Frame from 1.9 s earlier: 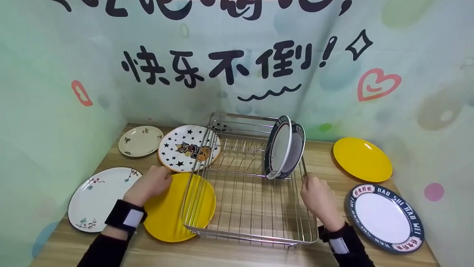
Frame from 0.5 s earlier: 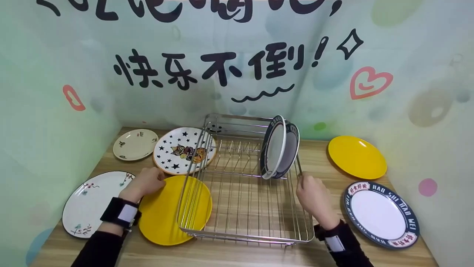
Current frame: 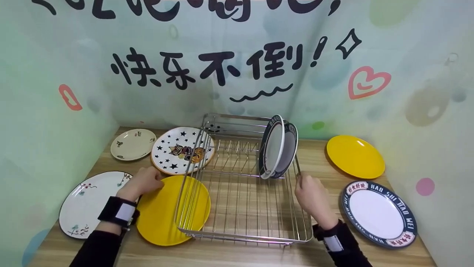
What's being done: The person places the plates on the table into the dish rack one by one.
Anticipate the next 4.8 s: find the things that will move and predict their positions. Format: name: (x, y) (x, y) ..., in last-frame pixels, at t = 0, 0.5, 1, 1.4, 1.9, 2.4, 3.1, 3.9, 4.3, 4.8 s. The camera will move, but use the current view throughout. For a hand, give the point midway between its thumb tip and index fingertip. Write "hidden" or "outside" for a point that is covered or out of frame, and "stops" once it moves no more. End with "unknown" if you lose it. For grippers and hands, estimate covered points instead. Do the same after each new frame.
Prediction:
yellow plate: (173, 210) (173, 210) (172, 209) (171, 210) (169, 209) (168, 205) (142, 152) (165, 129) (196, 139) (231, 149)
left hand: (158, 179) (160, 180) (155, 179) (150, 179) (147, 178) (146, 175) (102, 142) (122, 128) (155, 132) (191, 134)
right hand: (297, 175) (296, 174) (296, 173) (298, 175) (305, 174) (306, 173) (305, 167) (303, 165) (300, 164) (300, 160)

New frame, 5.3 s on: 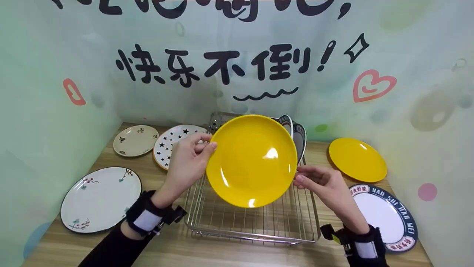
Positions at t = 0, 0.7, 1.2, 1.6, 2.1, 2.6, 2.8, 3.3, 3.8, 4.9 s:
yellow plate: (251, 161) (262, 171) (268, 173) (269, 174) (270, 175) (272, 175) (273, 175) (287, 168) (287, 137) (274, 130)
left hand: (216, 138) (231, 146) (235, 151) (236, 153) (224, 150) (198, 156) (199, 159) (196, 160) (194, 162) (194, 164)
right hand: (295, 169) (293, 175) (299, 172) (301, 171) (301, 171) (302, 172) (302, 172) (317, 164) (314, 124) (291, 104)

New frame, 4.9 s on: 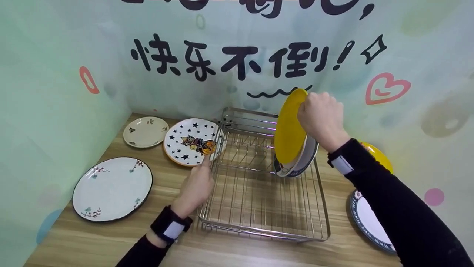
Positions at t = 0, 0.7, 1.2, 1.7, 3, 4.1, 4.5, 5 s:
yellow plate: (291, 128) (289, 133) (286, 138) (282, 142) (278, 145) stops
right hand: (310, 103) (301, 111) (296, 116) (293, 121) (288, 123) stops

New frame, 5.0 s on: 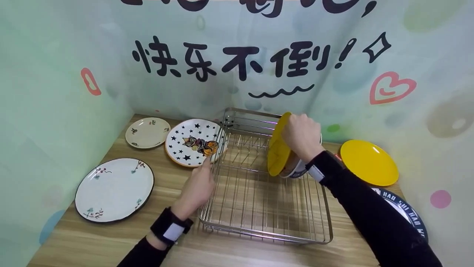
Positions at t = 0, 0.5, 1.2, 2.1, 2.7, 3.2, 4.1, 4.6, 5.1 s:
white plate with blue lettered rim: (394, 214) (394, 214) (394, 214) (380, 211) (351, 199) stops
right hand: (291, 124) (309, 120) (346, 166) (333, 187) (323, 176) (384, 182) (380, 198) (377, 197) (376, 201)

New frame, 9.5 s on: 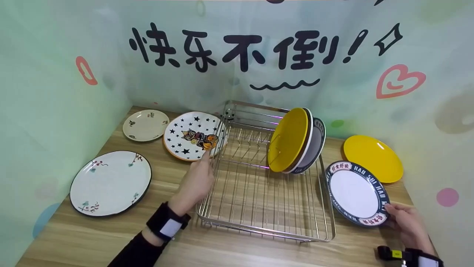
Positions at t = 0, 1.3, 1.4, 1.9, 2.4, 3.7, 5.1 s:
white plate with blue lettered rim: (357, 194) (358, 189) (357, 189) (356, 187) (359, 179) (375, 155) (321, 126)
right hand: (381, 199) (381, 197) (381, 197) (379, 195) (381, 190) (396, 169) (359, 117)

